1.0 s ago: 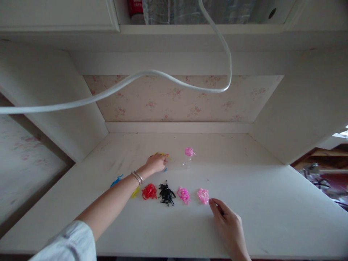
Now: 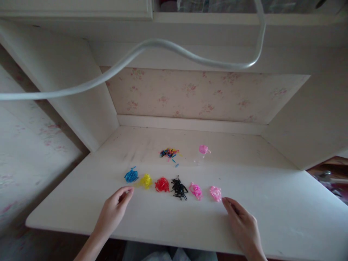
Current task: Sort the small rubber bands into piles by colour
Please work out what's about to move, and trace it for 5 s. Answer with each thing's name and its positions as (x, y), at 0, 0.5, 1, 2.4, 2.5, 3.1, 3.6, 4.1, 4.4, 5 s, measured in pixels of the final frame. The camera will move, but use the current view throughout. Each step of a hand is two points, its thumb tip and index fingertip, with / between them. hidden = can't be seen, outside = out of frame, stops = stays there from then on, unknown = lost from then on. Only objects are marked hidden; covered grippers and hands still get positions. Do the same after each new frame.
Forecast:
red rubber band: hidden hidden (176, 150) (165, 180) hidden hidden hidden hidden hidden hidden
left hand: (132, 191)/(132, 189) (127, 196)/(129, 193) (127, 196)/(131, 193) (129, 197)/(131, 195) (129, 198)/(131, 195) (145, 183)/(147, 183) (173, 155)/(173, 156) (176, 151)/(175, 153) (175, 151)/(174, 152) (169, 152)/(168, 153)
right hand: (224, 201)/(222, 202) (179, 163)/(177, 164) (176, 153)/(179, 150) (171, 182)/(167, 184) (173, 183)/(170, 184) (227, 211)/(226, 207) (226, 207)/(223, 205) stops

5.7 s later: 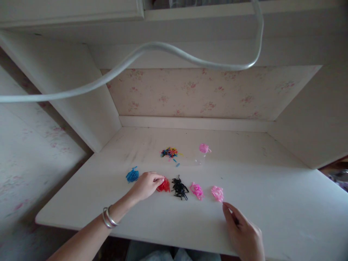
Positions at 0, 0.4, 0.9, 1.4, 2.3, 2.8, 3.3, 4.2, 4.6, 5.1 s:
blue rubber band: (178, 165) (178, 165) (178, 165) (177, 165) (131, 172) hidden hidden hidden hidden hidden
blue rubber band: (175, 160) (175, 160) (175, 160) (175, 160) (175, 160) (175, 160) (175, 160) (171, 160) (133, 171) (132, 174)
left hand: (164, 179)/(166, 180) (137, 182)/(139, 180) (126, 194)/(129, 191) (126, 196)/(130, 195) (127, 196)/(132, 195) (127, 197)/(132, 196) (160, 173)/(162, 176) (170, 159)/(169, 161) (132, 172)/(131, 176) (131, 173)/(129, 179)
right hand: (225, 210)/(223, 207) (224, 210)/(224, 207) (189, 181)/(189, 181) (179, 165)/(178, 166) (132, 173)/(134, 176) (154, 184)/(153, 190) (231, 213)/(232, 211) (230, 219)/(229, 211) unknown

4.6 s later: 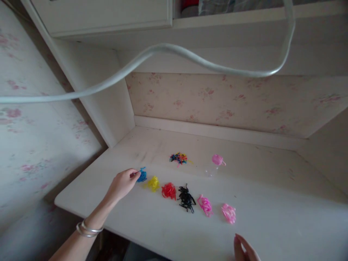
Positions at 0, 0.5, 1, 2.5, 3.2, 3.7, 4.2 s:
blue rubber band: hidden hidden hidden (178, 164) (164, 168) (144, 180) (141, 180)
left hand: (141, 173)/(140, 176) (139, 173)/(137, 178) (127, 185)/(124, 195) (129, 182)/(128, 191) (134, 186)/(135, 192) (142, 185)/(146, 185) (137, 185)/(141, 184)

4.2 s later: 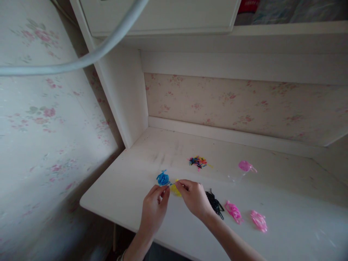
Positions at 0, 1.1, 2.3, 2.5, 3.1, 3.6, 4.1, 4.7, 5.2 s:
blue rubber band: (171, 184) (166, 174) hidden hidden hidden hidden hidden hidden hidden
blue rubber band: hidden hidden hidden hidden hidden (193, 161) (189, 166) (189, 164) (186, 165)
left hand: (168, 190)/(170, 188) (154, 199)/(156, 195) (166, 181)/(174, 180) (165, 180)/(172, 180) (190, 166)/(188, 166) (196, 165)/(193, 163) (188, 170)/(186, 168) (188, 167)/(188, 166) (185, 165)/(184, 166)
right hand: (179, 182)/(178, 193) (169, 175)/(169, 180) (249, 248)/(243, 244) (249, 250)/(242, 245) (244, 247)/(234, 239) unknown

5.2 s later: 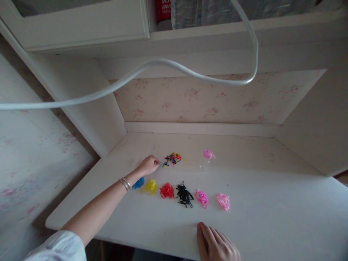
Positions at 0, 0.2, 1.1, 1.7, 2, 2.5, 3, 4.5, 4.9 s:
blue rubber band: hidden hidden hidden hidden (163, 163) (161, 159) (134, 178) hidden hidden
left hand: (159, 164)/(159, 165) (152, 164)/(152, 165) (128, 175)/(130, 176) (119, 196)/(122, 195) (119, 196)/(122, 195) (119, 197)/(123, 196) (120, 197)/(123, 196) (173, 169)/(172, 169) (174, 166)/(172, 167)
right hand: (202, 231)/(200, 225) (202, 233)/(200, 225) (200, 229)/(198, 225) (162, 167)/(165, 168) (163, 165)/(165, 167) (163, 157)/(162, 160) (137, 176)/(139, 181) unknown

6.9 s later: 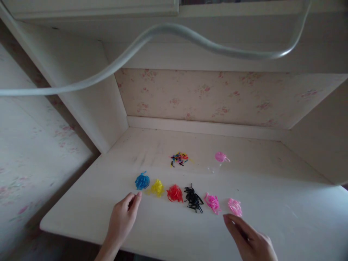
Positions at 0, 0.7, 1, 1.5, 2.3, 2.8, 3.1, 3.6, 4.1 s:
pink rubber band: hidden hidden (184, 157) (185, 157) (209, 183) (221, 205) hidden hidden hidden
left hand: (140, 196)/(134, 210) (141, 196)/(135, 209) (141, 196)/(136, 208) (141, 195)/(136, 208) (141, 196)/(136, 209) (143, 197)/(137, 208) (143, 197)/(137, 207) (145, 198)/(138, 210) (175, 172)/(171, 174)
right hand: (226, 224)/(225, 222) (186, 159)/(188, 156) (183, 157)/(182, 155) (186, 156)/(185, 157) (214, 185)/(212, 185) (225, 206)/(222, 207) (226, 205)/(223, 206) (245, 226)/(244, 224) (242, 227)/(239, 223)

